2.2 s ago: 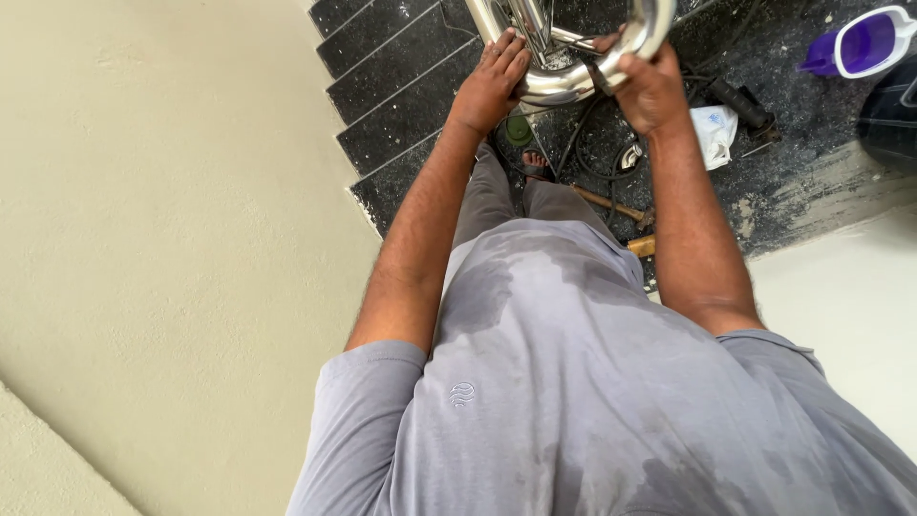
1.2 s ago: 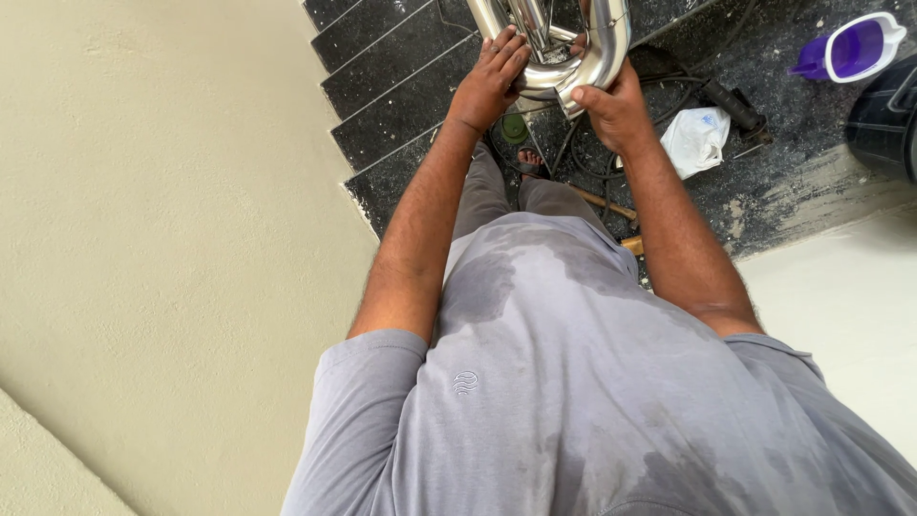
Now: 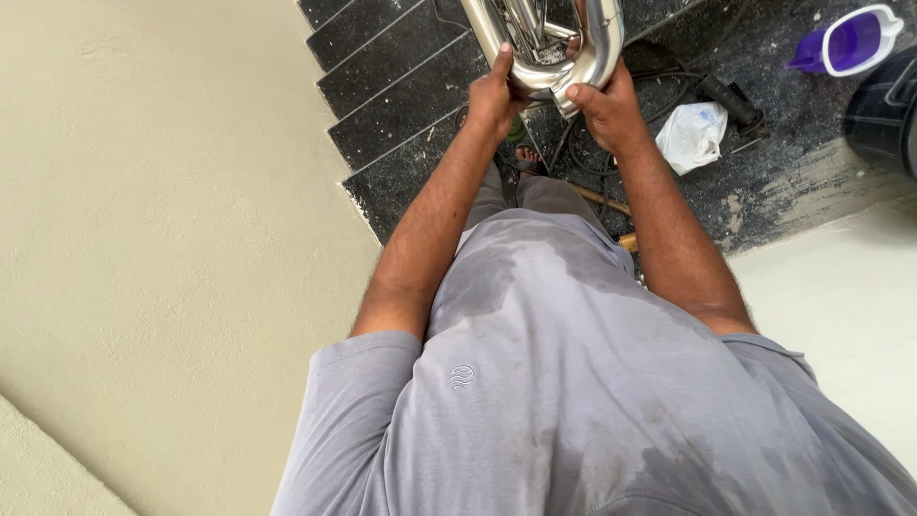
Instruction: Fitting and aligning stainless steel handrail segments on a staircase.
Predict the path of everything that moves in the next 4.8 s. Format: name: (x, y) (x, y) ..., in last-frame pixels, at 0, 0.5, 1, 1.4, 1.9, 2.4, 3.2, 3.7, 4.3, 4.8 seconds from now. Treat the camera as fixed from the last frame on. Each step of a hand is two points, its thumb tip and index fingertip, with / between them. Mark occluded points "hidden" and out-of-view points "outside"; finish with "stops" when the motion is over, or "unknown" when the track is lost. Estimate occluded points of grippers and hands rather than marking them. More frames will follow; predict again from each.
long steel handrail with bent end: (602, 43) (600, 47) (600, 49) (605, 52) (611, 55) (617, 57) (599, 61) outside outside outside
steel elbow fitting: (539, 77) (535, 80) (543, 79) (556, 75) (564, 69) (563, 70) (582, 62) (626, 53) (646, 49) (604, 60)
left hand: (502, 49)/(517, 72) (500, 50)/(512, 71) (500, 51)/(514, 72) (501, 49)/(517, 71) (502, 47)/(516, 70) (508, 48)/(520, 70) (501, 58)/(508, 78) (464, 90)/(459, 92) (528, 98)/(529, 79) (559, 80)/(558, 79)
right hand: (570, 89)/(580, 39) (569, 92)/(581, 42) (569, 97)/(582, 43) (572, 103)/(591, 47) (578, 102)/(602, 47) (579, 101)/(610, 51) (565, 98)/(591, 48) (544, 51)/outside outside outside

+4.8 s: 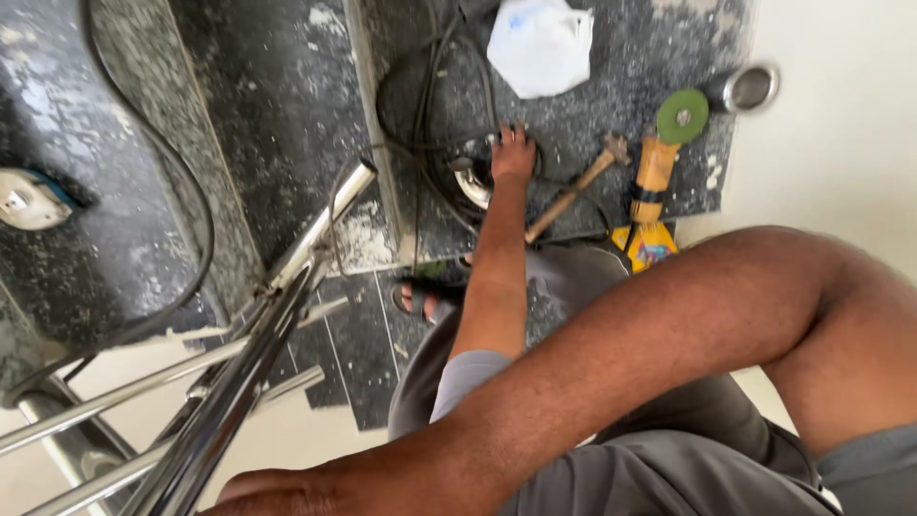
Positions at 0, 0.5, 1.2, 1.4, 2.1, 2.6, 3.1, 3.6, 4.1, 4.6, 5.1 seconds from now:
long steel handrail with bent end: outside (133, 515) (310, 425) (342, 411) (353, 352) (358, 322) (360, 299) stops
steel elbow fitting: hidden (548, 113) (383, 310) (405, 303) (410, 304) (415, 298) (423, 295) (423, 295) (425, 289) (425, 283) (430, 266)
left hand: (529, 150)/(530, 143) (561, 133)/(541, 102) (385, 324)/(390, 293) (393, 319)/(401, 288) (390, 322)/(410, 291) (389, 313)/(407, 285) (393, 306)/(410, 280) (392, 309)/(407, 279) (398, 302)/(410, 275) (398, 297)/(418, 268) (413, 276)/(420, 259)
right hand: outside/(235, 513) (322, 512)/(235, 426) (383, 483)/(349, 408) (394, 463)/(365, 391) (389, 398)/(365, 331) (389, 372)/(366, 297) (386, 345)/(363, 279) (398, 350)/(359, 276) (398, 348)/(358, 274) (403, 358)/(365, 272) (408, 353)/(362, 270)

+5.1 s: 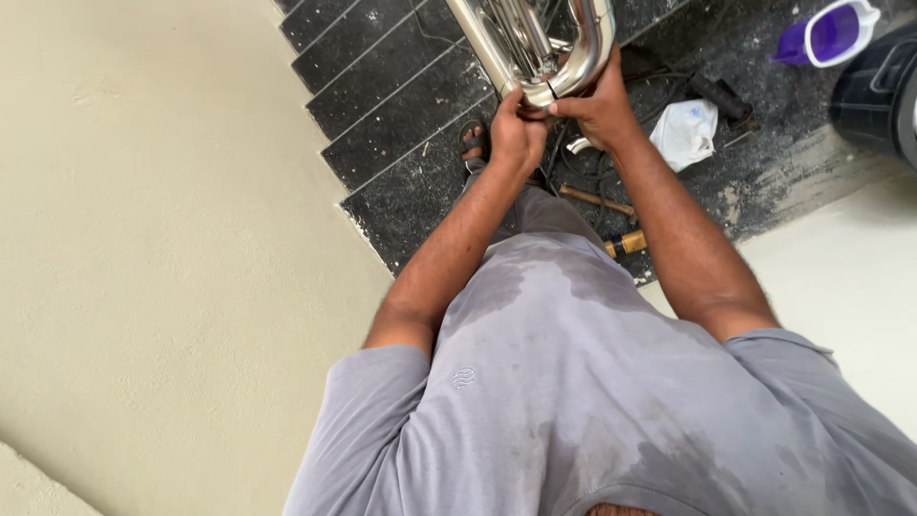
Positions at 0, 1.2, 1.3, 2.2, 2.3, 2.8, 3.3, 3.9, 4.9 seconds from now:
long steel handrail with bent end: (595, 37) (610, 59) (608, 63) (613, 75) (616, 76) (609, 80) (601, 70) stops
steel elbow fitting: (534, 96) (548, 141) (547, 146) (535, 151) (537, 153) (530, 158) (517, 139) (510, 142) (527, 150)
left hand: (515, 89)/(532, 86) (528, 130)/(538, 106) (529, 146)/(541, 115) (516, 144)/(539, 143) (517, 147)/(540, 145) (512, 155)/(539, 154) (540, 148)/(547, 136) (535, 154)/(544, 139) (524, 137)/(539, 139)
right hand: (552, 106)/(590, 30) (564, 136)/(597, 67) (561, 145)/(595, 72) (563, 159)/(597, 91) (562, 162)/(597, 92) (560, 169)/(595, 98) (555, 155)/(570, 98) (549, 167)/(568, 99) (559, 168)/(568, 106)

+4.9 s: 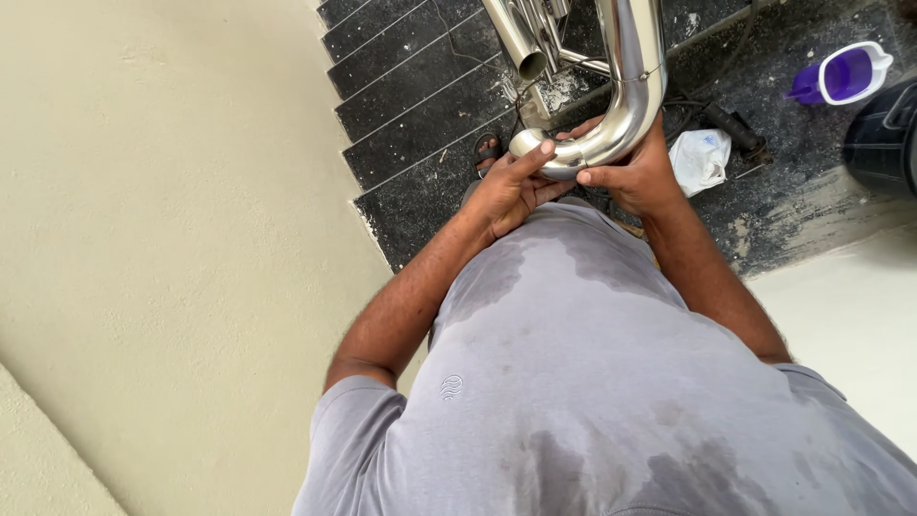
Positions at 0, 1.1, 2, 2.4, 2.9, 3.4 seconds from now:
long steel handrail with bent end: (636, 79) (646, 88) (655, 81) (649, 100) (630, 128) (650, 127)
left hand: (546, 142)/(559, 149) (566, 196)/(553, 145) (648, 392)/(719, 380) (700, 453)/(797, 457) outside outside/(763, 435)
right hand: (579, 173)/(593, 114) (592, 166)/(617, 98) (591, 168)/(609, 125) (592, 168)/(608, 120) (582, 178)/(601, 121) (592, 179)/(629, 116)

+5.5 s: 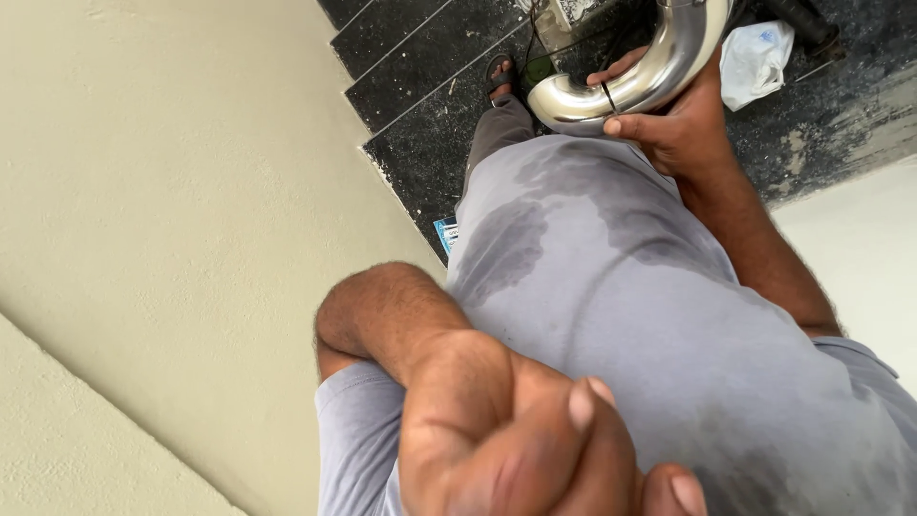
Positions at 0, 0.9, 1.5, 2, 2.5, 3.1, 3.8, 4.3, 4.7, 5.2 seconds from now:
long steel handrail with bent end: (682, 43) (714, 25) (669, 6) (681, 55) (657, 67) (652, 58) (661, 46) (636, 5) outside outside
steel elbow fitting: (566, 106) (584, 83) (554, 104) (575, 92) (552, 114) (545, 125) (536, 115) (632, 119) (619, 84) (624, 101)
left hand: (636, 507)/(625, 442) outside/(772, 501) outside/(614, 510) outside (554, 349)/(572, 332) (544, 123)/(541, 100) (541, 122)/(546, 78) (616, 111)/(624, 61) (610, 101)/(593, 66) (615, 111)/(606, 107)
right hand: (602, 122)/(652, 33) (623, 106)/(645, 52) (597, 126)/(654, 8) (594, 128)/(605, 79) (597, 134)/(617, 73) (585, 145)/(651, 25) (593, 141)/(649, 30) (598, 133)/(639, 25) (642, 135)/(666, 7) (659, 115)/(661, 13)

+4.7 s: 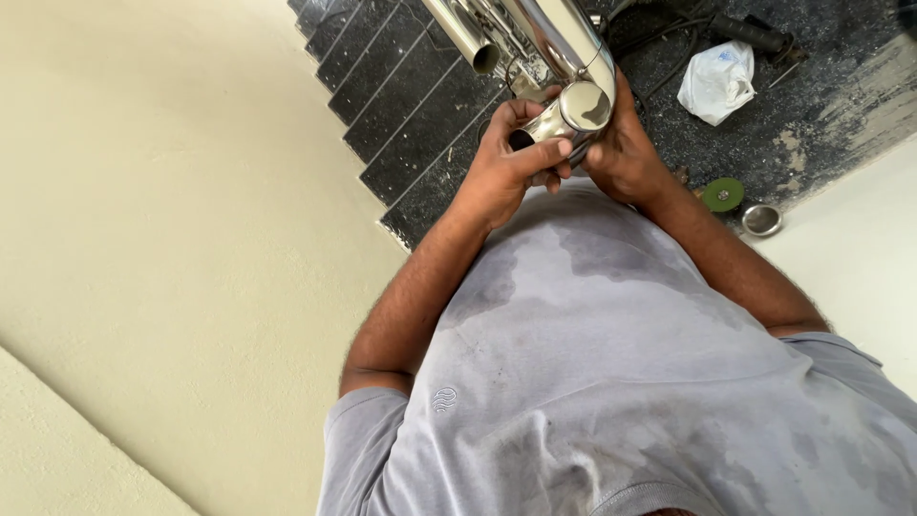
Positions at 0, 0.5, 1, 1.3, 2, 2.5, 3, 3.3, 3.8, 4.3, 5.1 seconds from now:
long steel handrail with bent end: (567, 40) (577, 49) (565, 54) (570, 51) (562, 140) stops
steel elbow fitting: (567, 120) (574, 133) (589, 116) (597, 107) (590, 90) stops
left hand: (559, 134)/(547, 110) (563, 141)/(564, 141) (582, 129)/(569, 112) (551, 118)/(550, 111) (556, 172)/(543, 148) (552, 164)/(541, 142) (556, 171)/(540, 139) stops
right hand: (590, 158)/(598, 57) (599, 140)/(596, 62) (595, 146)/(609, 48) (584, 136)/(603, 50) (574, 119)/(576, 60) (573, 116)/(572, 55) (573, 112)/(570, 62) (573, 112)/(572, 57) (574, 114)/(573, 65) (575, 117)/(573, 60) (575, 117)/(575, 56)

